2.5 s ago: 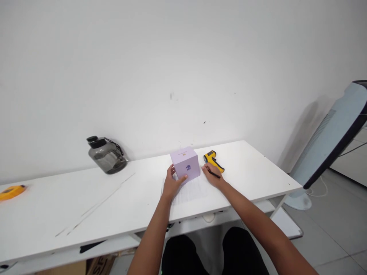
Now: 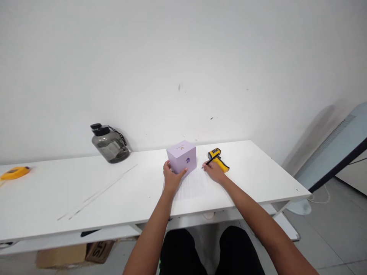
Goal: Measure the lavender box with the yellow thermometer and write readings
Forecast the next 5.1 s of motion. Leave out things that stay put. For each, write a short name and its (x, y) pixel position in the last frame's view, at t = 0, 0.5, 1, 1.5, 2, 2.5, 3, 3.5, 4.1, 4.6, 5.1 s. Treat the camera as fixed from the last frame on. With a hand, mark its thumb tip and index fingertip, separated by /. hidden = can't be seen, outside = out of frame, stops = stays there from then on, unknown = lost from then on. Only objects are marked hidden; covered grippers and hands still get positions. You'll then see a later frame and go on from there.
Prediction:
black pen: (210, 160) (210, 160) (210, 160) (196, 172) stops
yellow infrared thermometer: (217, 158) (217, 158) (217, 158) (217, 158) (216, 157) (215, 154) (202, 160) (207, 153) (190, 173) (193, 169) (193, 169)
right hand: (203, 165)/(203, 169) (204, 164)/(204, 169) (204, 164)/(205, 168) (206, 166)/(200, 163) (216, 162)/(218, 155) (216, 160)/(216, 154) (206, 162)/(207, 159) (208, 165)/(212, 152) (188, 186)/(187, 175) (189, 181)/(190, 175) (190, 182)/(191, 169)

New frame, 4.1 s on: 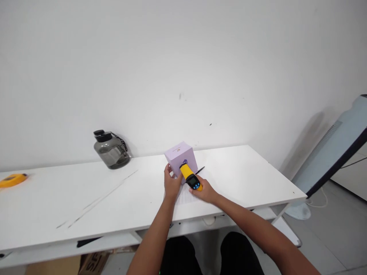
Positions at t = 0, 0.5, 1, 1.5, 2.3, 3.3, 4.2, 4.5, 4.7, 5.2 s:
black pen: (198, 171) (198, 171) (198, 171) (198, 171) (198, 171) (198, 171) (216, 170) (214, 167) (213, 167) (211, 168)
yellow infrared thermometer: (191, 177) (194, 174) (195, 174) (196, 172) (214, 157) (213, 160) (216, 163) stops
right hand: (190, 190)/(188, 179) (191, 186)/(191, 179) (192, 186)/(192, 174) (192, 183)/(194, 173) (211, 164)/(216, 158) (208, 167)/(208, 158) (206, 163)/(202, 168) (203, 165)/(206, 172) stops

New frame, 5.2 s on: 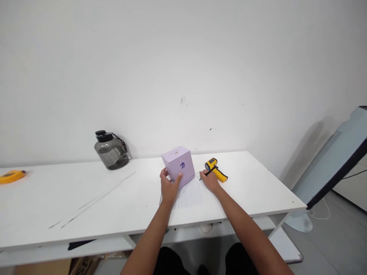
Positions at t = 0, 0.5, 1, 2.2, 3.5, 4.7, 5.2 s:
black pen: (208, 173) (207, 173) (207, 173) (209, 171) (182, 187) stops
yellow infrared thermometer: (214, 168) (214, 168) (214, 168) (214, 168) (209, 163) (193, 172) (193, 172)
right hand: (200, 172)/(205, 178) (201, 171)/(204, 178) (201, 171)/(204, 178) (202, 170)/(206, 177) (208, 169)/(212, 163) (194, 177)/(191, 175) (193, 178)/(191, 176)

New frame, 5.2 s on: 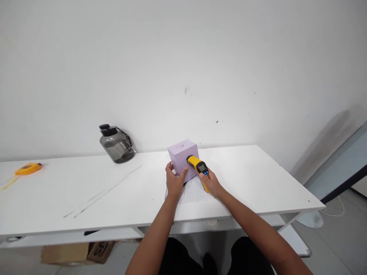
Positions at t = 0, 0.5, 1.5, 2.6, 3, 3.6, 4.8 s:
lavender box: (183, 159) (184, 159) (184, 159) (175, 158) (177, 159) (173, 158) (178, 159)
black pen: (186, 183) (186, 183) (186, 183) (188, 177) (195, 184) (200, 182) (212, 170)
yellow infrared thermometer: (198, 167) (205, 162) (213, 160) (219, 168) stops
left hand: (186, 168)/(171, 162) (185, 168)/(171, 162) (185, 168)/(171, 162) (178, 164)/(166, 164) (180, 165)/(167, 164) (176, 164)/(165, 165) (181, 165)/(167, 163)
right hand: (199, 173)/(197, 171) (201, 169)/(206, 164) (208, 165)/(216, 161) (189, 190)/(184, 183) (202, 178)/(197, 176) (204, 168)/(203, 170) (204, 166)/(206, 173)

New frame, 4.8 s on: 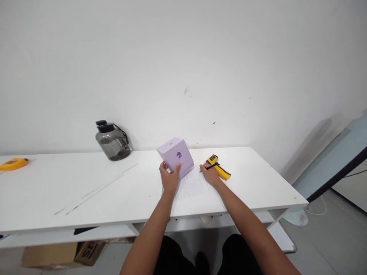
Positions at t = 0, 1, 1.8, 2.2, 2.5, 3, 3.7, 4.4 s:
black pen: (209, 167) (209, 167) (209, 167) (209, 167) (209, 167) (210, 167) (210, 168) (193, 183)
right hand: (201, 165)/(203, 171) (201, 165)/(204, 171) (203, 165)/(204, 171) (202, 165)/(205, 171) (202, 165)/(205, 172) (203, 165)/(205, 171) (202, 164)/(203, 171) (208, 165)/(206, 160)

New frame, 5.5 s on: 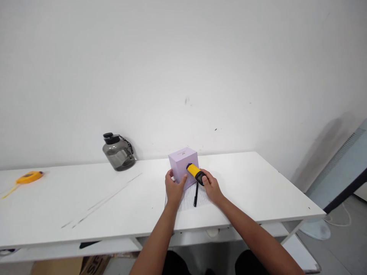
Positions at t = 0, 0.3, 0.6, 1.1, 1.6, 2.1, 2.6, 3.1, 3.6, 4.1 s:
black pen: (196, 193) (196, 193) (196, 193) (196, 193) (196, 193) (196, 193) (195, 193) (193, 193) (201, 172) (212, 178)
yellow infrared thermometer: (196, 173) (197, 174) (204, 168) (210, 166) (215, 163) (214, 171) (219, 174) stops
right hand: (202, 175)/(199, 170) (203, 175)/(200, 168) (208, 172)/(207, 166) (217, 168)/(213, 164) (220, 164)/(217, 162) (210, 173)/(215, 172) (202, 183)/(197, 184) (196, 191)/(192, 192) (204, 175)/(204, 175) (204, 171)/(206, 180)

